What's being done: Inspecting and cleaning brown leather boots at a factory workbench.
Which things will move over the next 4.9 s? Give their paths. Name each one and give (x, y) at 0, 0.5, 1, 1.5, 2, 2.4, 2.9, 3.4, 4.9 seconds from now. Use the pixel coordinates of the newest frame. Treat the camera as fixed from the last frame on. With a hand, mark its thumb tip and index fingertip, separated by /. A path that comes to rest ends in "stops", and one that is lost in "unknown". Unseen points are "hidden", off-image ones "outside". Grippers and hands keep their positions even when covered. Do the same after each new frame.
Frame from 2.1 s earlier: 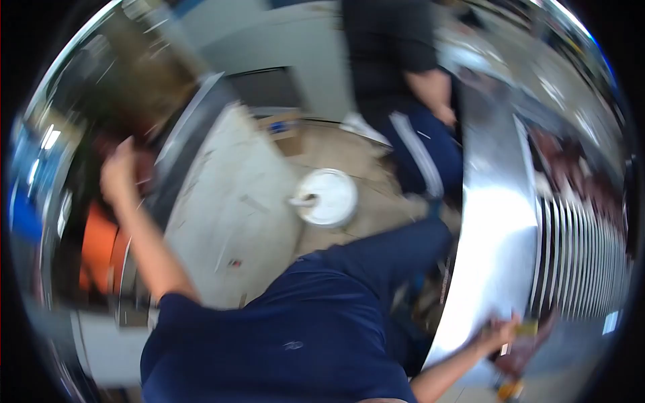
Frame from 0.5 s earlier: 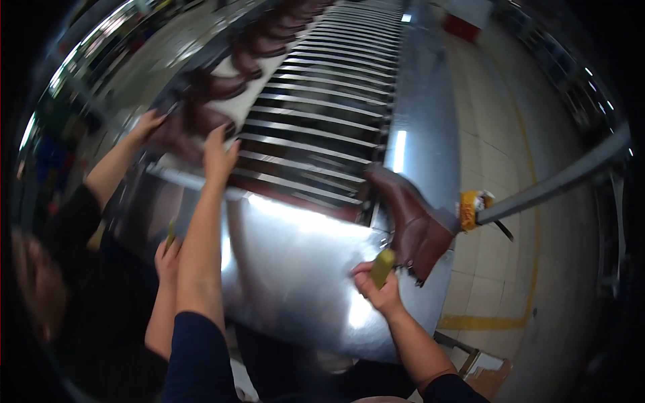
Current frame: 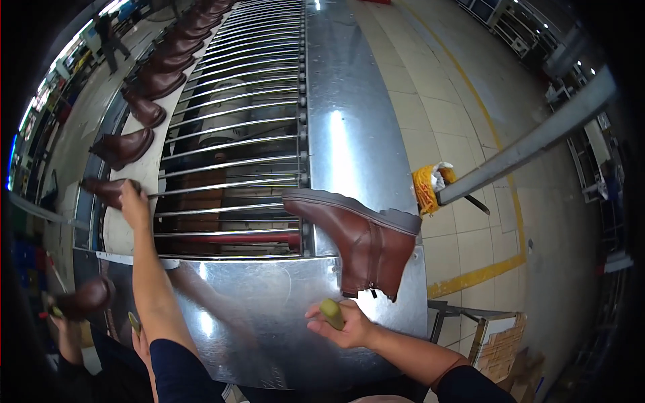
brown leather ankle boot: (109, 191) (105, 244) outside outside outside outside outside outside outside
olive-green flat stick tool: (332, 313) (334, 282) (324, 312) (356, 371) (334, 390) (351, 398) (350, 392) (350, 391) (355, 384)
left hand: (137, 190)/(125, 179) (69, 298)/(72, 276) outside outside/(280, 394) outside outside outside outside outside
right hand: (310, 326)/(309, 316) (312, 300)/(311, 295) (303, 325)/(290, 308) (332, 381)/(314, 355) (310, 402)/(287, 376) outside/(302, 390) (324, 402)/(301, 380) (328, 399)/(308, 387) (333, 394)/(316, 377)

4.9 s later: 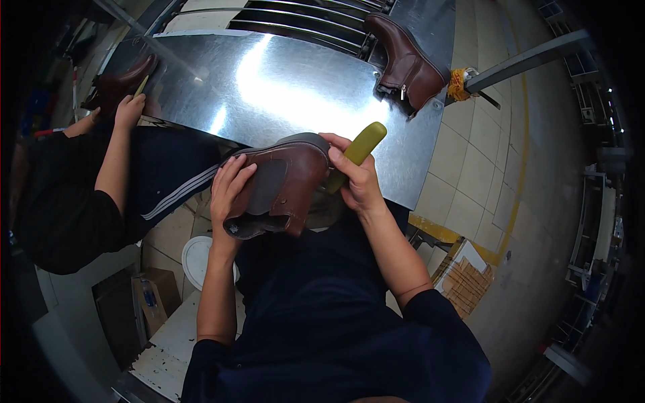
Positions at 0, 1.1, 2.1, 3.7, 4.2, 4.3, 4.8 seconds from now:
brown leather ankle boot: (277, 186) (281, 162) (267, 173) (269, 173) (271, 173) (271, 173) (274, 183)
olive-green flat stick tool: (356, 156) (337, 96) (322, 105) (316, 131) (326, 136) (325, 137) (334, 152)
left hand: (266, 200)/(254, 166) (279, 171)/(270, 128) (232, 178)/(234, 155) (230, 158)/(234, 149) (235, 154)/(252, 151) (234, 154)/(250, 149) (246, 177)/(257, 147)
right hand: (333, 150)/(322, 137) (320, 92)/(308, 91) (299, 103)/(292, 100) (292, 131)/(292, 116) (301, 137)/(303, 117) (300, 137)/(303, 118) (306, 159)/(312, 133)

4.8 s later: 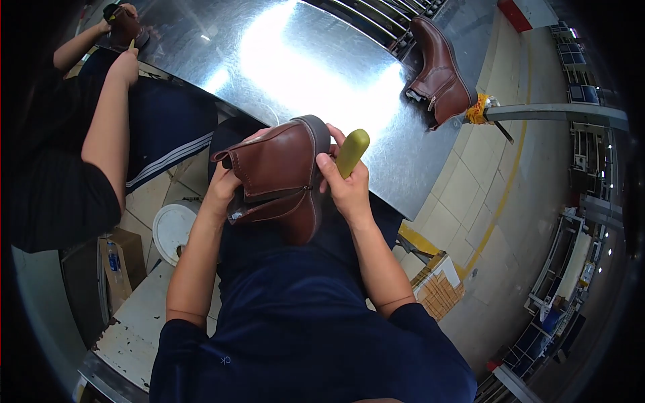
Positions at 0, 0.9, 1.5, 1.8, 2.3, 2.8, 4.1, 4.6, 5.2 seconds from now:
brown leather ankle boot: (279, 176) (289, 181) (303, 186) (304, 184) (298, 180) (280, 160) (335, 100) (337, 100) (328, 92)
olive-green flat stick tool: (350, 156) (396, 129) (386, 101) (392, 111) (398, 118) (382, 101) (393, 202) (389, 207) (381, 200)
left hand: (252, 166)/(266, 131) (282, 165)/(277, 140) (279, 158)/(298, 162) (281, 153)/(301, 164) (285, 161)/(296, 163) (275, 133)/(292, 129) (321, 115)/(322, 102) (319, 147)/(318, 105) (315, 156)/(307, 103)
right hand: (320, 157)/(328, 129) (406, 104)/(389, 86) (404, 79)/(377, 73) (394, 94)/(372, 94) (415, 101)/(381, 100) (365, 69)/(339, 82) (395, 177)/(381, 152) (393, 185)/(381, 161) (388, 175)/(374, 149)

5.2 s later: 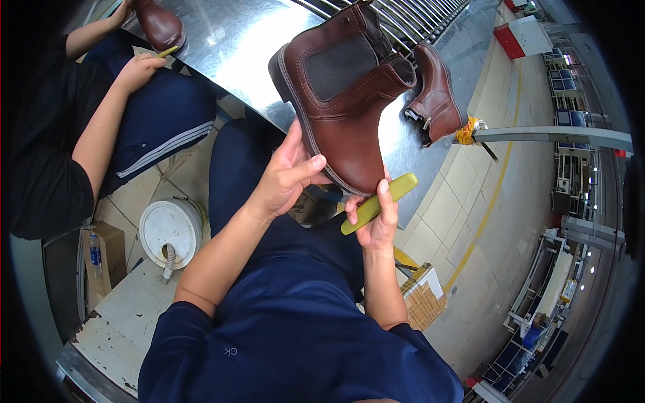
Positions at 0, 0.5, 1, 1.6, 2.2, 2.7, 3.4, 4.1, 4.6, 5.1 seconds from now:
brown leather ankle boot: (341, 101) (336, 95) (338, 133) (292, 195) (263, 199) (268, 197) (281, 176) (279, 177) (278, 181) (275, 187)
olive-green flat stick tool: (379, 204) (376, 198) (418, 179) (351, 122) (372, 129) (356, 130) (343, 97) (342, 74) (348, 101) (338, 74)
left hand: (328, 156)/(321, 109) (324, 156)/(314, 108) (277, 156)/(309, 132) (301, 152)/(313, 160) (264, 157)/(262, 156) (278, 138)/(272, 137) (283, 117)/(275, 121) (279, 117)/(275, 121) (277, 108)/(271, 120) (276, 114)/(268, 123)
right hand: (387, 181)/(374, 158) (383, 175)/(372, 154) (415, 177)/(395, 147) (325, 127)/(327, 127) (350, 128)/(346, 127) (344, 112)/(334, 104) (326, 86)/(321, 83) (326, 63)/(324, 65) (331, 86)/(328, 89) (318, 64)/(318, 67)

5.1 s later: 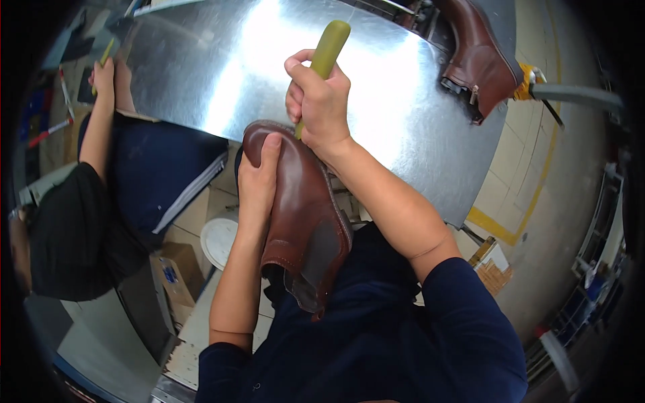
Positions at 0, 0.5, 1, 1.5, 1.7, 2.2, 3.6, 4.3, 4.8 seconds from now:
brown leather ankle boot: (302, 214) (289, 217) (305, 195) (301, 195) (294, 207) (307, 164) (309, 149) (309, 153) (301, 166)
olive-green flat stick tool: (321, 73) (331, 91) (350, 69) (397, 110) (401, 110) (398, 105) (418, 123) stops
thin dark metal scraper: (553, 113) (553, 113) (553, 113) (553, 113) (553, 113) (553, 113) (541, 100) (536, 92) (561, 117)
left hand: (275, 135)/(275, 138) (268, 133)/(267, 140) (286, 128)/(278, 134) (275, 129)/(272, 133) (275, 135)/(272, 134) (280, 60)/(317, 90) (290, 57)/(320, 75) (288, 59)/(318, 80) (280, 64)/(314, 87)
right hand: (294, 62)/(298, 62) (310, 78)/(311, 77) (332, 79)/(340, 57) (398, 118)/(409, 95) (395, 119)/(406, 97) (391, 118)/(402, 99) (548, 100)/(551, 98) (542, 92)/(545, 92) (564, 145)/(565, 137)

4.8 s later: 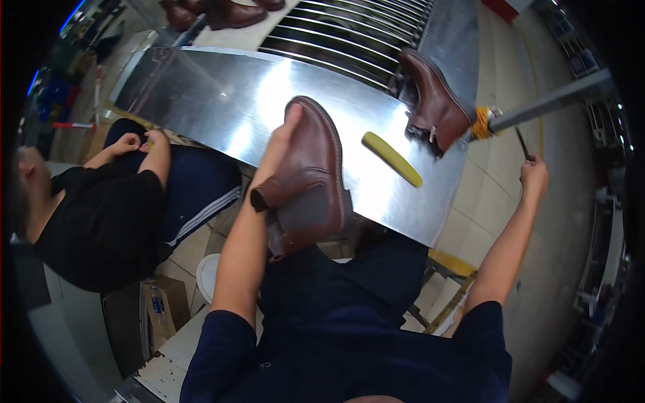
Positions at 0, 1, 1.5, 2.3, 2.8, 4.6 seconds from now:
brown leather ankle boot: (305, 181) (310, 245) (309, 238) (299, 237) (302, 236) (306, 234)
thin dark metal scraper: (523, 144) (391, 185) (359, 199) (358, 192) (366, 199) (353, 223)
left hand: (300, 107)/(319, 127) (284, 189)/(292, 193) (288, 186)/(294, 186) (292, 189)/(283, 183) (302, 187)/(287, 181) (304, 183)/(288, 180)
right hand: (530, 168)/(531, 161) (359, 178)/(358, 169) (325, 192)/(323, 183) (324, 185)/(319, 177) (328, 192)/(328, 181) (324, 198)/(323, 189)

